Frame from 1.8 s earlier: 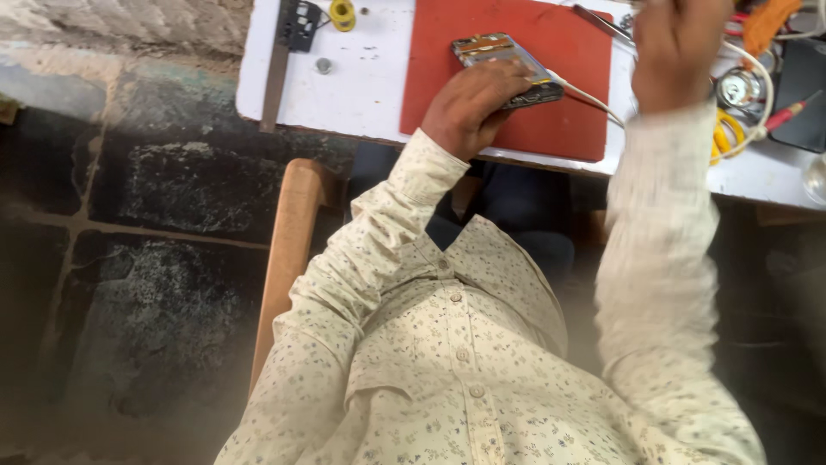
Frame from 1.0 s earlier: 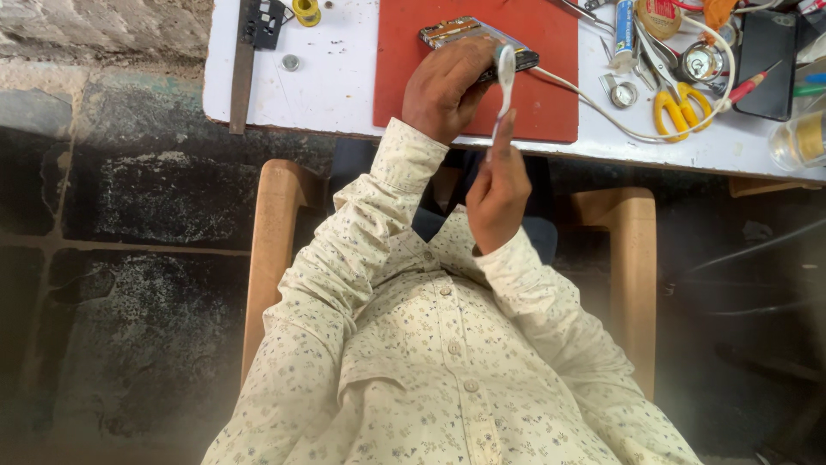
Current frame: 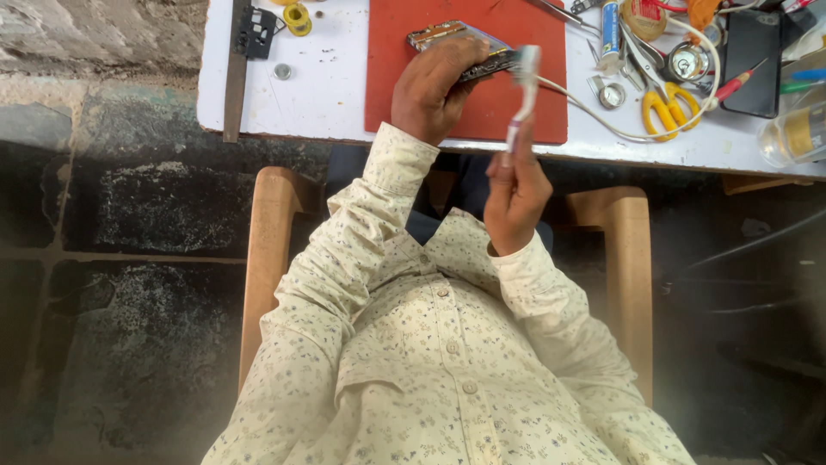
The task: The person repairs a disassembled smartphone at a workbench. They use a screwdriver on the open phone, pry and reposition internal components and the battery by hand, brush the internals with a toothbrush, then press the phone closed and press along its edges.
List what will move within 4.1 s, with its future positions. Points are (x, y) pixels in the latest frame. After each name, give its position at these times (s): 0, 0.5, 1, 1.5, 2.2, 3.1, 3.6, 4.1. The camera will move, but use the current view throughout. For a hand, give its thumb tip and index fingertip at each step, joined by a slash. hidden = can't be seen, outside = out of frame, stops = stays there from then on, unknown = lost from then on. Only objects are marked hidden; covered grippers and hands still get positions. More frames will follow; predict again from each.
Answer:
purple and white toothbrush: (520, 114) (487, 124) (516, 134) (504, 130) (499, 131) (504, 131) (520, 123) (489, 107)
right hand: (502, 155)/(523, 111) (491, 165)/(507, 118) (513, 177)/(527, 137) (502, 174)/(512, 133) (503, 175)/(510, 130) (508, 176)/(512, 129) (510, 163)/(530, 122) (482, 147)/(502, 108)

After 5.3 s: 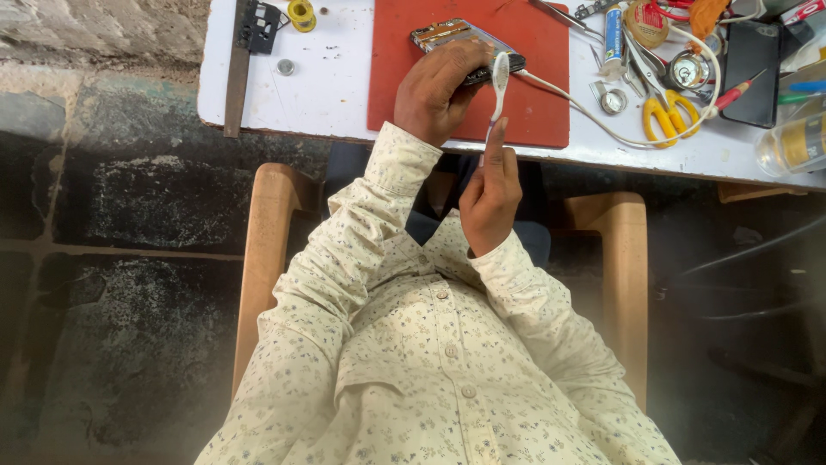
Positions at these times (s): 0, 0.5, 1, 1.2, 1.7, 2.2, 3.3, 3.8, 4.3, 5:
disassembled smartphone: (467, 49) (469, 50) (465, 49) (466, 48) (469, 53) (504, 81) (481, 55) (450, 22) (458, 18) (475, 51)
purple and white toothbrush: (494, 119) (502, 113) (492, 117) (595, 97) (647, 43) (655, 52) stops
left hand: (483, 79)/(489, 52) (482, 80)/(487, 52) (480, 78)/(485, 53) (483, 76)/(484, 52) (480, 86)/(482, 63) (511, 128)/(532, 102) (434, 135)/(453, 108) (378, 127)/(376, 96) (395, 124)/(391, 102) (450, 134)/(432, 96)
right hand: (494, 164)/(508, 117) (491, 159)/(507, 114) (491, 158)/(507, 114) (568, 135)/(591, 98) (635, 69)/(643, 40) (537, 109)/(541, 88) (489, 65)/(480, 46) (453, 25)/(461, 11) (462, 18)/(472, 6) (488, 41)/(476, 24)

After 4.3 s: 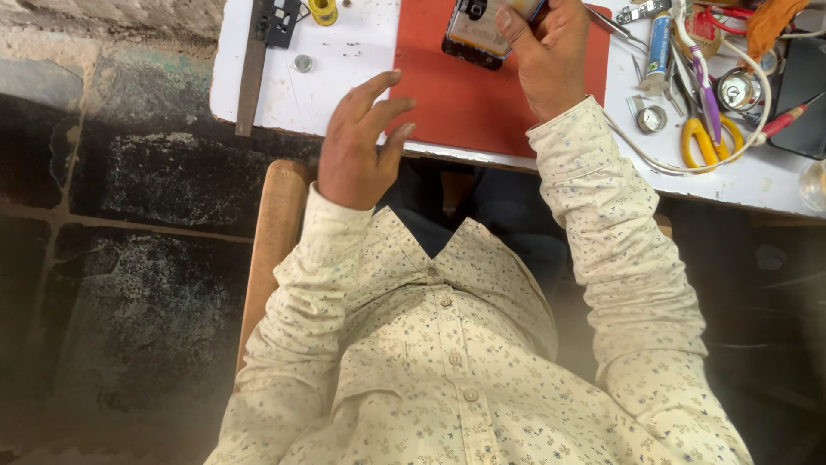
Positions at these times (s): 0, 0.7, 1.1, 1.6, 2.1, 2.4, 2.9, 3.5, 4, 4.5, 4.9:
disassembled smartphone: (490, 15) (505, 52) (479, 83) (488, 68) (497, 63) (499, 68) (502, 70) (499, 66) (513, 70) (534, 58) (536, 41)
white charging cable: (680, 171) (680, 171) (680, 171) (686, 169) (680, 169) (674, 175) (675, 198) (673, 205) (692, 208) (718, 197) (726, 182)
left hand: (414, 126)/(412, 102) (471, 140)/(455, 98) (478, 122)/(504, 101) (500, 105)/(510, 76) (518, 99)/(525, 77) (517, 104)/(526, 84) (524, 112)/(535, 95) (524, 119)/(533, 92) (457, 71)/(463, 16) (477, 45)/(474, 27) (484, 30)/(477, 10)
right hand: (495, 16)/(506, 3) (521, 43)/(510, 22) (508, 64)/(492, 77) (543, 62)/(555, 56) (546, 125)/(556, 112) (542, 120)/(552, 104) (550, 122)/(555, 113) (541, 133)/(555, 91) (565, 117)/(562, 95) (589, 92)/(596, 70) (591, 66)/(594, 43)

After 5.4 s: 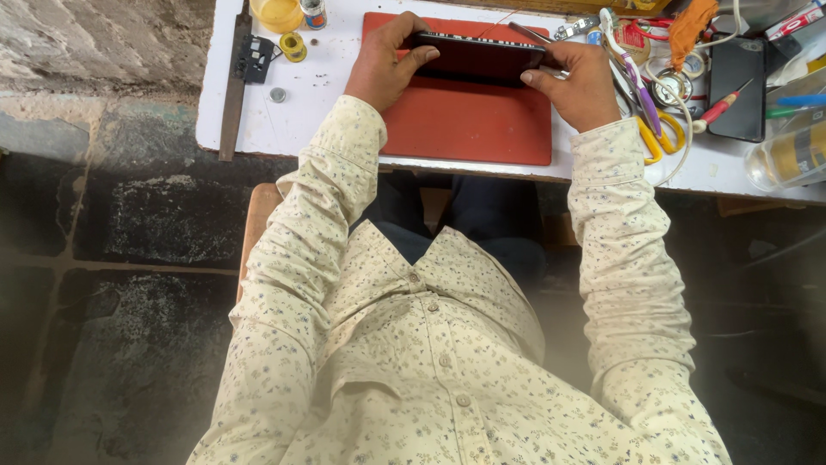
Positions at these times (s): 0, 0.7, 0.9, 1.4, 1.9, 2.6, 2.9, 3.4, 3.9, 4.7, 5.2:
white charging cable: (674, 172) (667, 174) (646, 186) stops
left hand: (438, 49)/(423, 44) (427, 54)/(425, 40) (425, 56)/(424, 41) (421, 56)/(420, 42) (423, 54)/(422, 43) (429, 52)/(427, 39) stops
right hand: (526, 78)/(529, 57) (536, 71)/(550, 42) (537, 126)/(546, 107) (529, 158)/(532, 146) (526, 159)/(529, 148) (527, 156)/(529, 150) (527, 156)/(529, 152) (528, 156)/(530, 151) (527, 155)/(528, 152) (526, 157)/(525, 153) (517, 162)/(523, 156)

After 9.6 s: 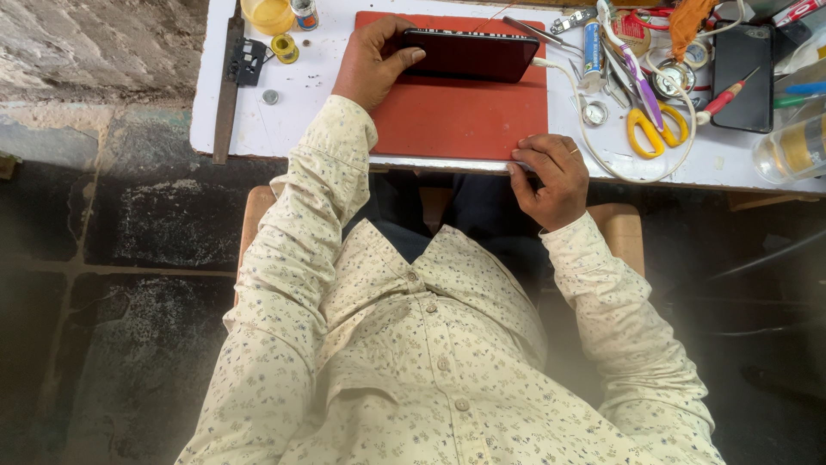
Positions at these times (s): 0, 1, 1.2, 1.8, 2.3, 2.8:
left hand: (424, 51)/(421, 40) (423, 62)/(419, 48) (424, 65)/(420, 52) (427, 64)/(422, 50) (428, 67)/(426, 53) (433, 73)/(432, 60)
right hand: (512, 160)/(517, 156) (513, 159)/(517, 155) (514, 160)/(518, 155) (514, 159)/(519, 154) (515, 162)/(520, 156) (480, 53)/(478, 45)

